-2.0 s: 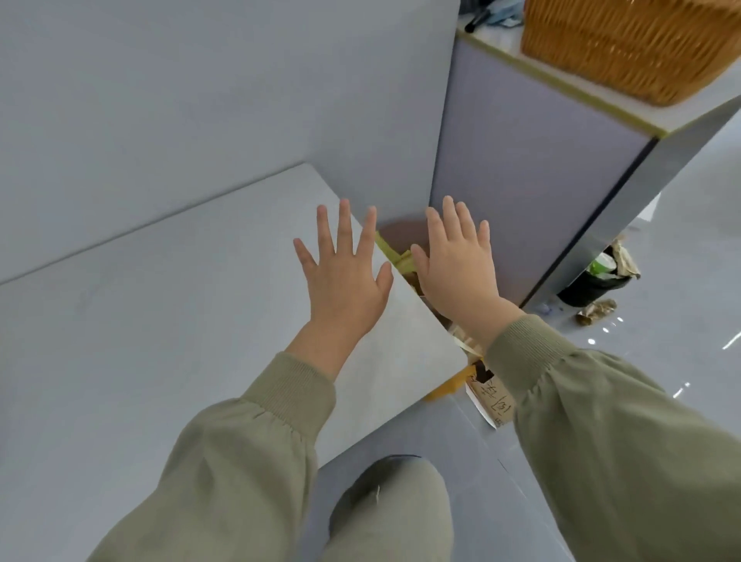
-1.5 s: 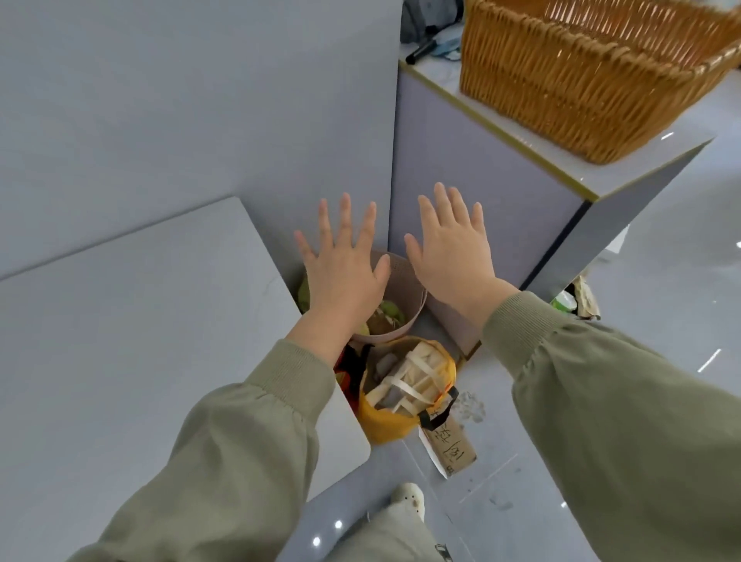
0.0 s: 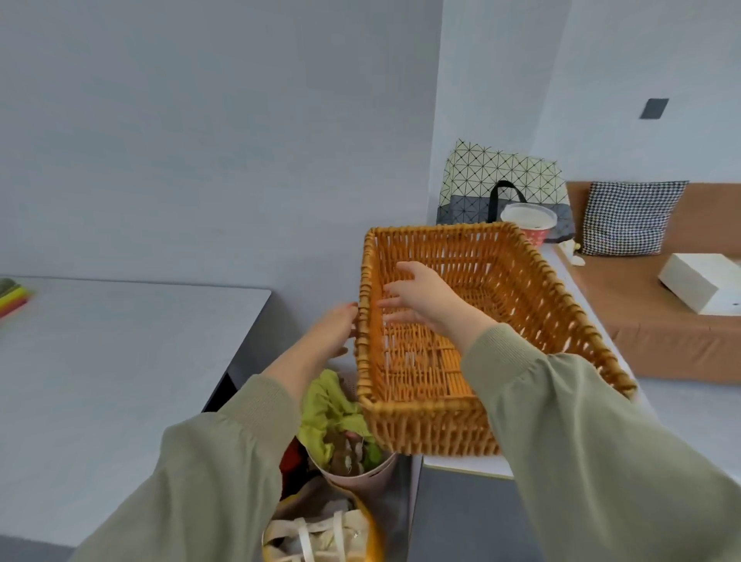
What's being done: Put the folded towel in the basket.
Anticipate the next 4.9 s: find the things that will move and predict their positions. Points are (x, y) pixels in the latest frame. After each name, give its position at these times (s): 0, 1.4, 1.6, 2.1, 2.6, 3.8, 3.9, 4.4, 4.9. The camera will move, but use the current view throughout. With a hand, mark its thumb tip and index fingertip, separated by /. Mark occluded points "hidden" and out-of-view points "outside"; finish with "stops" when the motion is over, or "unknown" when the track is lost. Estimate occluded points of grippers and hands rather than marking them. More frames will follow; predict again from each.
wicker basket: (463, 336) outside outside outside outside outside outside outside outside
left hand: (361, 303)/(376, 310) outside outside outside outside outside outside outside outside
right hand: (389, 291)/(399, 262) (52, 405)/(53, 360) (51, 374)/(52, 341) (33, 337)/(39, 310) outside outside outside outside outside

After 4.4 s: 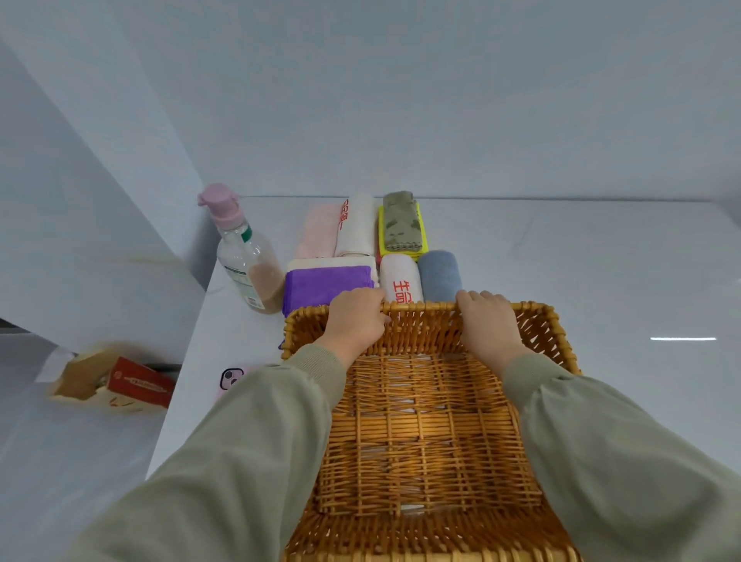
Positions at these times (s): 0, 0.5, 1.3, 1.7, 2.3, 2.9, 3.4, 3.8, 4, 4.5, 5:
wicker basket: (426, 431) (433, 383) (445, 392) (437, 392) stops
rolled blue towel: (440, 278) (440, 278) (440, 278) (443, 253) (458, 210) (429, 227) (420, 350) (390, 346) (384, 338) (385, 339) (383, 349)
left hand: (393, 306)/(382, 300) (400, 269)/(391, 265) (408, 256)/(403, 262) (404, 256)/(397, 270) (409, 236)/(409, 227) (423, 250)/(448, 151) (384, 338)/(385, 331) (349, 318)/(346, 313) (385, 342)/(373, 310) (377, 348)/(361, 319) (381, 260)/(367, 277)
right hand: (472, 318)/(464, 313) (471, 280)/(464, 273) (461, 251)/(474, 251) (434, 271)/(450, 273) (447, 223)/(452, 221) (472, 224)/(450, 199) (452, 362)/(429, 340) (407, 340)/(415, 335) (399, 328)/(406, 324) (401, 338)/(408, 323) (412, 247)/(426, 247)

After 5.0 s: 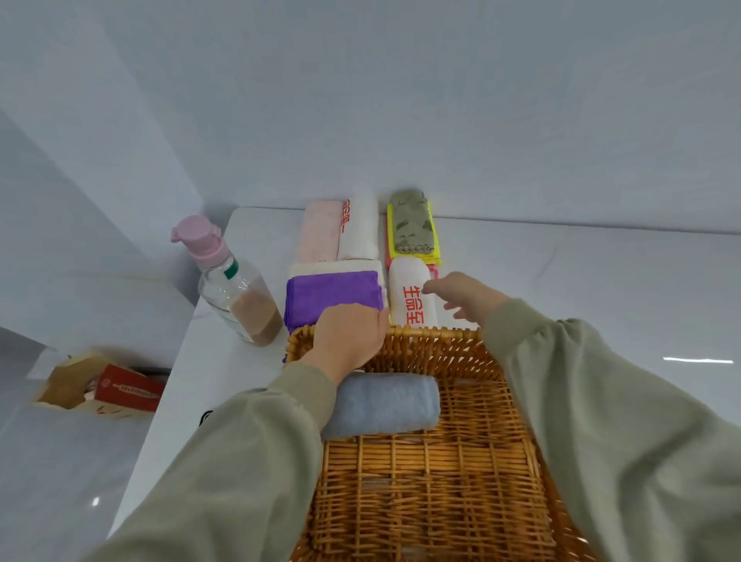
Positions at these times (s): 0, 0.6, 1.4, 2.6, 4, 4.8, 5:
white towel with red characters: (411, 293) (408, 292) (458, 276) (450, 352) (381, 445) (380, 429) (383, 430)
left hand: (384, 304)/(368, 319) (383, 300)/(369, 325) (474, 245)/(442, 231) (423, 363)/(412, 322) (359, 398)/(378, 362) (365, 462)/(375, 419) (368, 455)/(374, 419)
right hand: (421, 287)/(437, 283) (400, 305)/(411, 303) (443, 298)/(453, 275) (496, 375)/(493, 346) (413, 446)/(421, 427) (401, 426)/(420, 424) (402, 425)/(431, 411)

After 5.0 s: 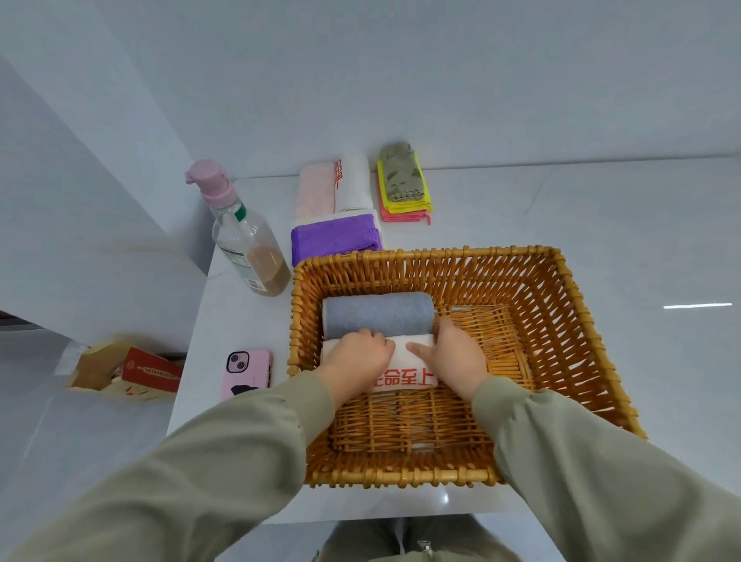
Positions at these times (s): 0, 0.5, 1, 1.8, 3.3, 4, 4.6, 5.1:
wicker basket: (449, 365) (450, 375) (521, 306) (505, 275) (512, 272) stops
white towel with red characters: (394, 363) (497, 310) stops
purple-topped folded towel stack: (336, 238) (336, 238) (336, 238) (336, 238) (339, 260) (332, 261) (418, 233) (483, 194)
left hand: (380, 371)/(383, 341) (391, 266)/(382, 255) (425, 274)/(418, 272) (435, 293)/(427, 295) (335, 262)/(334, 254) (328, 248)/(309, 236) (423, 216)/(425, 199) (478, 175)/(449, 178)
right hand: (409, 342)/(434, 330) (462, 281)/(475, 265) (542, 278)/(555, 248) (573, 289)/(583, 275) (345, 251)/(374, 268) (343, 245)/(373, 231) (430, 169)/(421, 171) (550, 144)/(472, 191)

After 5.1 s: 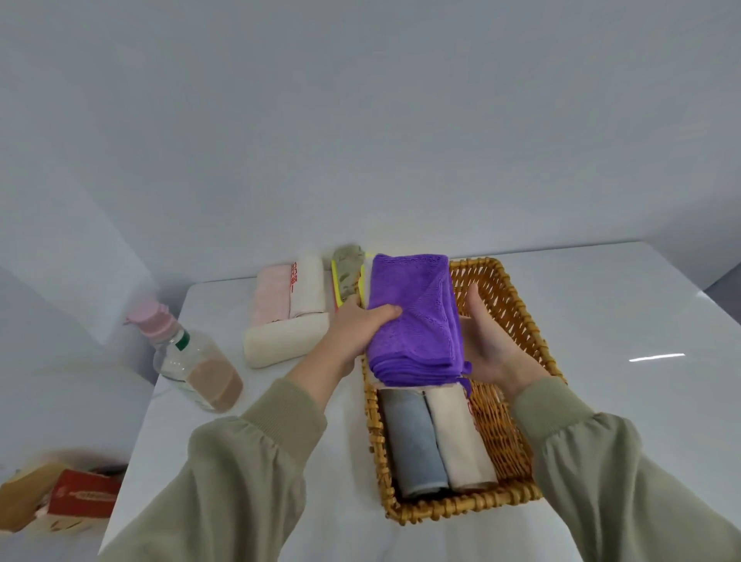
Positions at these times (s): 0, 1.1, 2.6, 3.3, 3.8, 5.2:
purple-topped folded towel stack: (415, 319) (406, 329) (395, 330) stops
rolled cream towel: (286, 341) (286, 341) (286, 341) (321, 362) (310, 373) (510, 409)
left hand: (406, 304)/(387, 297) (367, 306)/(378, 300) (339, 323)/(353, 320) (314, 387)/(301, 365) (312, 385)/(304, 369) (458, 455)/(456, 383)
right hand: (462, 282)/(406, 312) (408, 333)/(404, 331) (389, 297)/(390, 282) (311, 338)/(328, 364) (298, 346)/(316, 354) (495, 370)/(504, 376)

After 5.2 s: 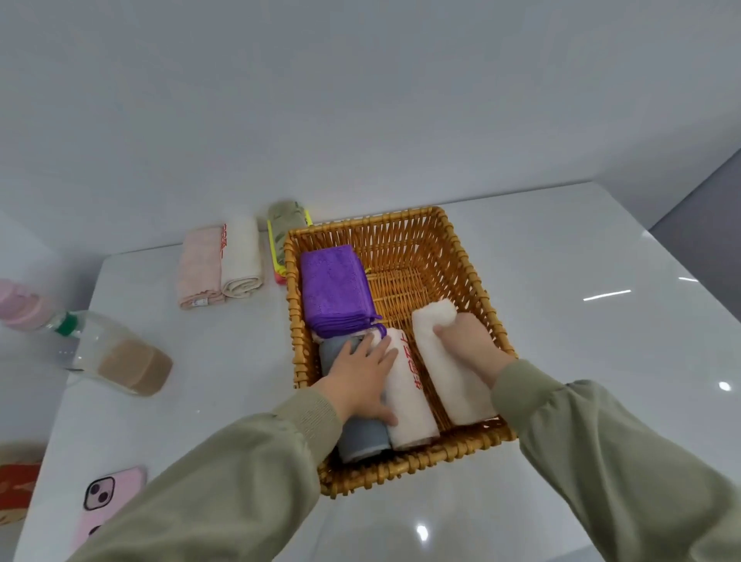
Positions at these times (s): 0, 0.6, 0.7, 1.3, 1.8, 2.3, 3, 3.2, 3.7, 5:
rolled cream towel: (453, 363) (442, 377) (438, 377) (416, 384) (408, 392) (410, 391) (405, 395) (407, 409) hidden hidden
left hand: (399, 415)/(399, 342) (330, 335)/(327, 292) (318, 337)/(300, 285) (345, 332)/(351, 288) (384, 387)/(374, 341) (316, 338)/(321, 302) (300, 344)/(293, 298) (301, 336)/(283, 292) (215, 292)/(209, 272) (214, 303)/(223, 297)
right hand: (437, 325)/(448, 330) (435, 336)/(446, 345) (433, 336)/(443, 345) (406, 343)/(411, 360) (406, 350)/(410, 375) (407, 362)/(421, 374) (398, 359)/(415, 345) (379, 331)/(387, 322) (245, 263)/(249, 246) (227, 277)/(242, 284)

